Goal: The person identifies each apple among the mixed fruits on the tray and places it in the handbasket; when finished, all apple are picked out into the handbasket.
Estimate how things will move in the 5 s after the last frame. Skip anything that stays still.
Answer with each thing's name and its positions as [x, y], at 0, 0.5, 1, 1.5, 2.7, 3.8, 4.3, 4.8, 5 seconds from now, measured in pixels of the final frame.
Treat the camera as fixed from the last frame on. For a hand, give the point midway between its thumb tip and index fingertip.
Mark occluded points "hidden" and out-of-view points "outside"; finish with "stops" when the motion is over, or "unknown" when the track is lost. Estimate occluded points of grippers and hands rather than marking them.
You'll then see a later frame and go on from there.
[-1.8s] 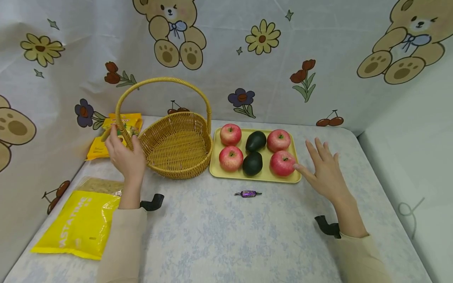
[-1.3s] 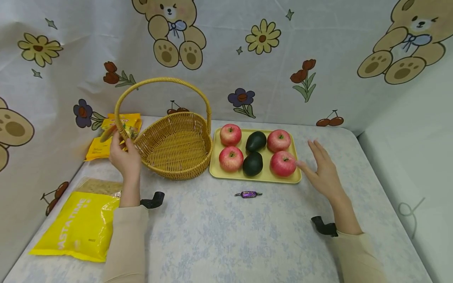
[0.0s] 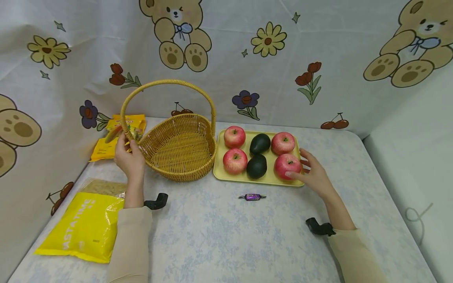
red apple: [287, 167] [287, 167] [288, 167] [287, 163] [215, 142] [178, 136] [175, 138] stops
right hand: [297, 160] [293, 163] [292, 164] [292, 162] [218, 140] [181, 135] [178, 138] stops

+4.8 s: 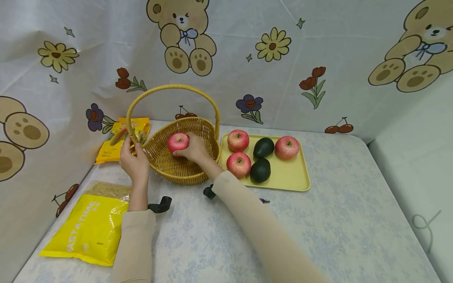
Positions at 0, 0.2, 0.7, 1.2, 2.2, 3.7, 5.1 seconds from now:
right hand: [182, 143] [183, 143] [183, 143] [184, 142] [178, 145] [292, 129] [296, 140]

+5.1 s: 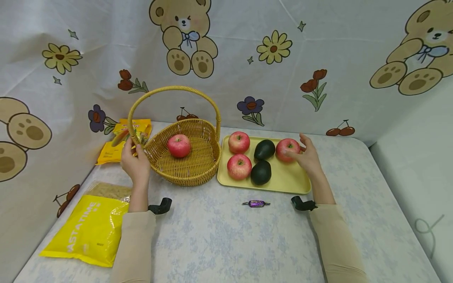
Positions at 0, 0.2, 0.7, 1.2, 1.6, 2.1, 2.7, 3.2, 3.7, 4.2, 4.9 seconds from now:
red apple: [287, 150] [287, 150] [287, 150] [288, 150] [289, 149] [290, 144] [279, 138] [239, 140] [198, 148] [182, 157] [175, 160]
right hand: [297, 142] [297, 144] [295, 146] [295, 147] [297, 146] [299, 141] [287, 134] [244, 137] [202, 145] [185, 153] [178, 155]

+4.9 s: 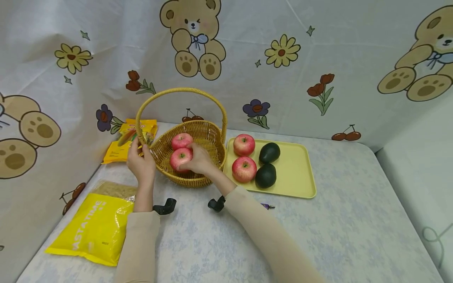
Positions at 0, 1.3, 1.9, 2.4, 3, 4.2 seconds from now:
right hand: [184, 156] [184, 159] [183, 159] [186, 158] [210, 157] [250, 157]

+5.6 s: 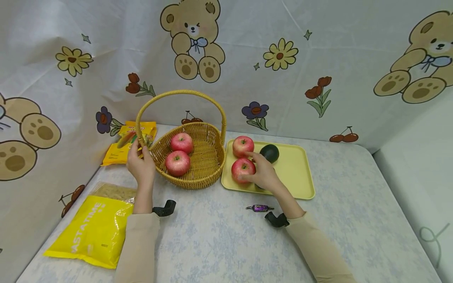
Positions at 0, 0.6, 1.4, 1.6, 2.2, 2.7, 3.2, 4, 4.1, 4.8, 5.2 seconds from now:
red apple: [243, 171] [243, 171] [242, 170] [242, 170] [243, 165] [235, 156] [217, 147] [201, 141] stops
right hand: [246, 165] [245, 167] [245, 169] [245, 168] [244, 163] [236, 153] [218, 143] [204, 138] stops

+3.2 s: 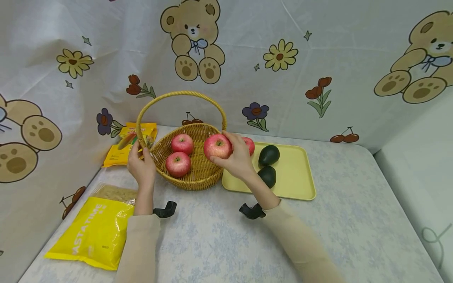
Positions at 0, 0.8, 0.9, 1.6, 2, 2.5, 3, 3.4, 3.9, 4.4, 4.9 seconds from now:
red apple: [217, 148] [201, 142] [201, 142] [201, 141] [201, 142] stops
right hand: [219, 144] [204, 139] [204, 139] [204, 138] [204, 139] [205, 141] [205, 140] [203, 138] [200, 140] [209, 147] [234, 136]

